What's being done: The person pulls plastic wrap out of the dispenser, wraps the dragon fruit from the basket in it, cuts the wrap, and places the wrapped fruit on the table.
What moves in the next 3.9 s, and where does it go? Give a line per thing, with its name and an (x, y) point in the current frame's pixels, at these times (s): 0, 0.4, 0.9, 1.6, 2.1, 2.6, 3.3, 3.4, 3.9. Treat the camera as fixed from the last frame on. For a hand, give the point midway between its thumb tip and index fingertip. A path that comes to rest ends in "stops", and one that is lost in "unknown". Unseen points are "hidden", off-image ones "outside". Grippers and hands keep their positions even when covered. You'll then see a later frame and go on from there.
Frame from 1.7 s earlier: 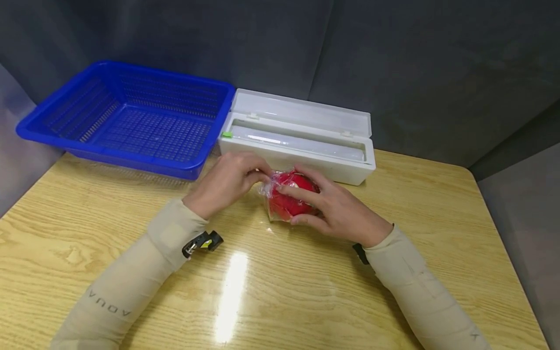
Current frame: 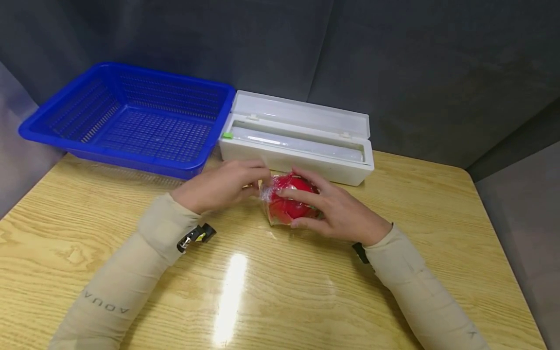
left hand: (277, 193) (277, 190) (272, 194) (276, 198) (280, 196) (293, 193) (282, 202) (282, 201) unknown
right hand: (294, 210) (294, 211) (294, 210) (293, 211) (292, 211) (300, 200) (324, 204) (326, 209) unknown

